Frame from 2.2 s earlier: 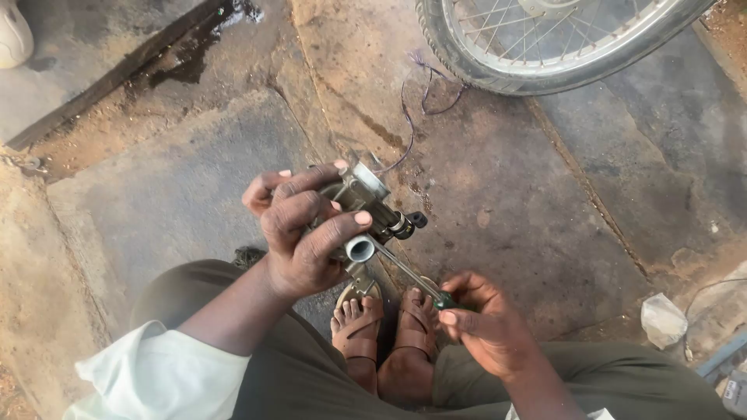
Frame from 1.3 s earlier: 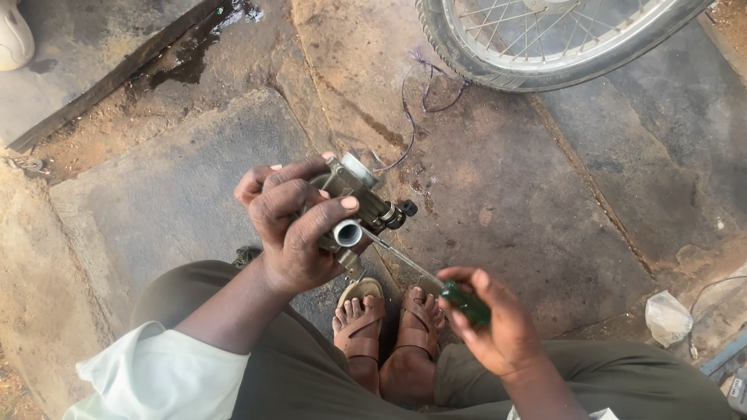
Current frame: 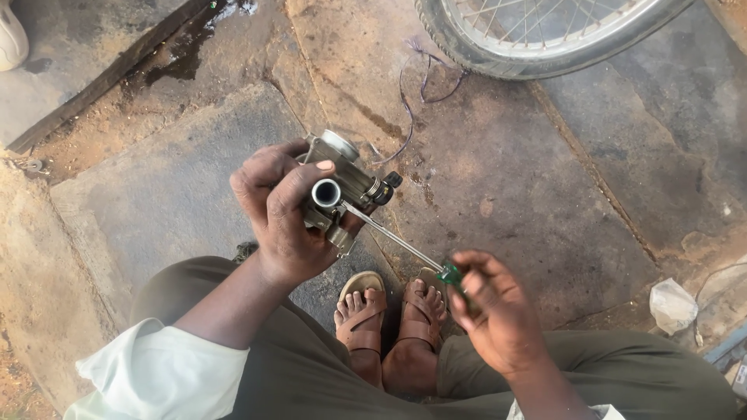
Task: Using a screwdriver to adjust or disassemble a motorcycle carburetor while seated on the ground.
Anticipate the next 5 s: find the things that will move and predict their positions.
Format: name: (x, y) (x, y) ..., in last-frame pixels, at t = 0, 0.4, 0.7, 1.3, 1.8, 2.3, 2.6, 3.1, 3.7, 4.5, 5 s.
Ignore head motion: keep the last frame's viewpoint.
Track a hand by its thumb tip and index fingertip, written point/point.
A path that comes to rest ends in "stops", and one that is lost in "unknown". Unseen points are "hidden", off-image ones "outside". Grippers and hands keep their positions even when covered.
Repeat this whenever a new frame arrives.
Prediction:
metal motorcycle carburetor: (341, 187) (341, 187) (346, 201) (360, 208) (356, 211) (361, 222) (360, 223) (365, 225) stops
green-handled screwdriver: (425, 259) (419, 265) (424, 271) (425, 270) (425, 282) (414, 286) (416, 287) (415, 288) (416, 282) (416, 291) (417, 293)
left hand: (375, 214)/(319, 168) (377, 207)/(321, 163) (375, 205)/(332, 187) (385, 221)/(364, 211) (383, 225)/(361, 218) (385, 236)/(355, 227) (384, 237)/(355, 228) (384, 241)/(359, 231) (386, 237)/(360, 230) (393, 248)/(361, 231) (390, 245)/(364, 233)
right hand: (472, 283)/(459, 266) (469, 283)/(442, 286) (440, 299)/(447, 276) (455, 281)/(434, 278) (428, 304)/(436, 289) (423, 315)/(423, 300) (424, 312)/(431, 296) (421, 313)/(427, 302) (437, 302)/(425, 299) (424, 315)/(433, 299) (424, 315)/(434, 301)

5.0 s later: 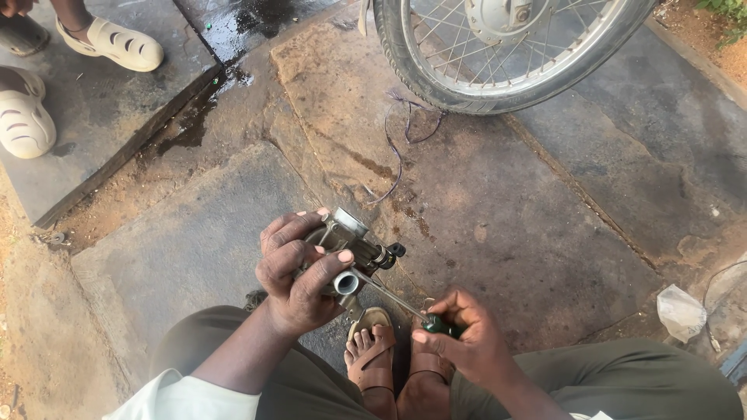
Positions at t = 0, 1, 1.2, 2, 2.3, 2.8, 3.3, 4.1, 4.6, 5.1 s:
metal motorcycle carburetor: (351, 249) (342, 234) (338, 227) (340, 226) (339, 225) (338, 223) (340, 225) (343, 225) stops
green-handled screwdriver: (414, 312) (418, 296) (414, 295) (415, 296) (412, 295) (412, 295) (409, 302) (411, 302) (420, 293) (412, 293)
left hand: (375, 265)/(346, 254) (360, 244)/(330, 227) (358, 239)/(330, 217) (359, 238)/(333, 211) (360, 237)/(333, 211) (359, 236)/(333, 209) (362, 236)/(334, 209) (365, 236)/(332, 206) (366, 237)/(342, 207) (369, 236)/(342, 206)
right hand: (421, 332)/(432, 318) (432, 315)/(429, 290) (432, 322)/(431, 292) (427, 322)/(438, 292) (426, 323)/(437, 298) (426, 322)/(437, 300) (425, 322)/(419, 305) (414, 332)/(427, 311) (430, 313)/(441, 296) (428, 321)/(434, 299)

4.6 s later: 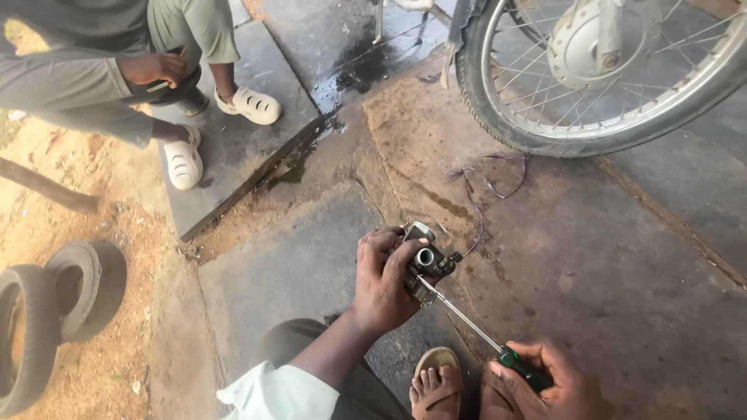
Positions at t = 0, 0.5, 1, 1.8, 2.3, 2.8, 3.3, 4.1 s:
metal motorcycle carburetor: (424, 260) (422, 259) (421, 261) (415, 260) (421, 267) (409, 256) (409, 257) (416, 254)
green-handled screwdriver: (488, 341) (480, 339) (476, 341) (462, 358) (468, 370) (465, 357) (473, 344) (476, 338)
left hand: (439, 272)/(421, 241) (442, 272)/(421, 240) (438, 273)/(418, 241) (431, 275)/(410, 242) (428, 276)/(418, 247) (431, 275)/(411, 254) (426, 268)/(396, 231) (427, 266)/(406, 233)
right hand: (497, 364)/(511, 349) (494, 372)/(503, 350) (490, 371)/(497, 351) (479, 371)/(463, 365) (478, 384)/(454, 383) (476, 390)/(482, 371) (491, 382)/(507, 357) (493, 373)/(506, 349)

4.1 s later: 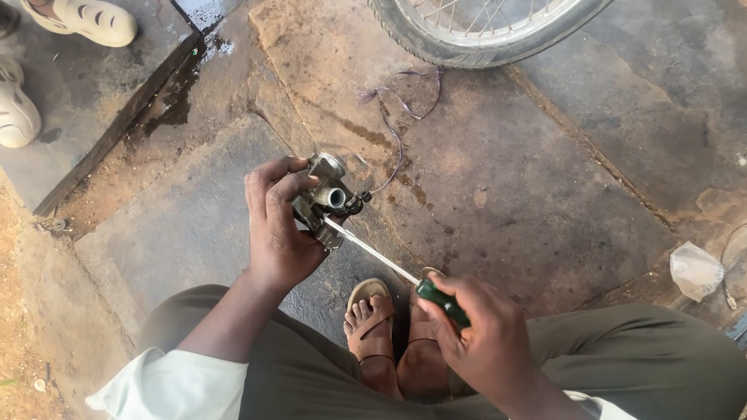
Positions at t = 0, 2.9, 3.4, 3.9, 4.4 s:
metal motorcycle carburetor: (326, 198) (380, 252) (367, 242) stops
green-handled screwdriver: (404, 274) (452, 355) (450, 338) hidden hidden
left hand: (343, 209)/(306, 176) (408, 278)/(362, 218) (395, 265)/(351, 217) (398, 274)/(358, 219) (397, 277)/(356, 222)
right hand: (424, 305)/(435, 278) (458, 404)/(460, 403) (493, 410)/(480, 383) unknown

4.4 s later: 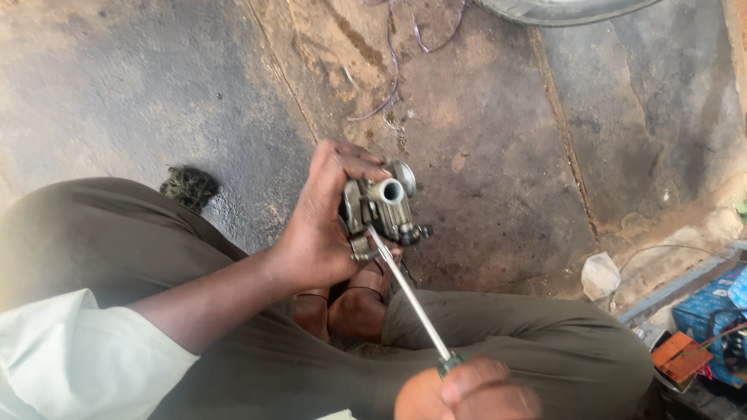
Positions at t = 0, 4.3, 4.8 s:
metal motorcycle carburetor: (381, 210) (381, 203) (377, 191)
green-handled screwdriver: hidden (438, 342) (415, 330)
left hand: (404, 256)/(385, 181) (411, 250)/(375, 175) (408, 236)/(370, 163)

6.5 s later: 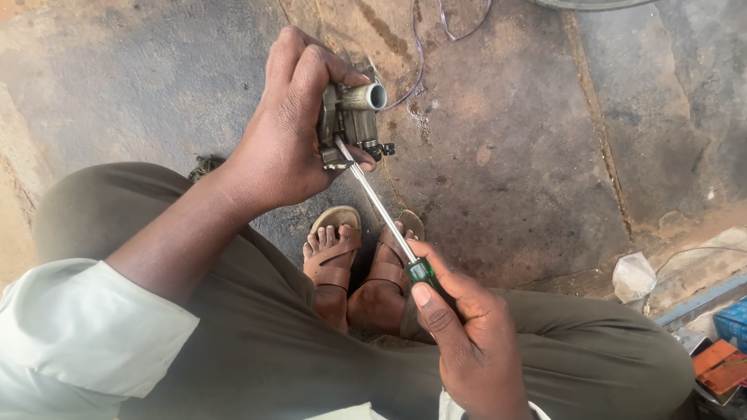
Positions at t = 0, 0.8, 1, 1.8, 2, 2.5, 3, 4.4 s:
metal motorcycle carburetor: (351, 119) (352, 119) (366, 130) (373, 126) (372, 129) (370, 124) (370, 128) (367, 114)
green-handled screwdriver: (409, 252) (411, 239) (426, 255) (440, 264) (442, 264) (434, 265) (466, 274) (464, 255)
left hand: (379, 157)/(356, 81) (380, 160)/(358, 81) (389, 169)/(374, 89) (405, 165)/(375, 85) (404, 166)/(375, 89) (404, 164)/(372, 86) (406, 170)/(368, 87) (406, 153)/(357, 81)
right hand: (418, 290)/(413, 245) (424, 285)/(427, 239) (438, 296)/(443, 249) (458, 300)/(480, 273) (461, 300)/(481, 274) (454, 323)/(480, 291) (505, 349)/(515, 297) (494, 320)/(520, 284)

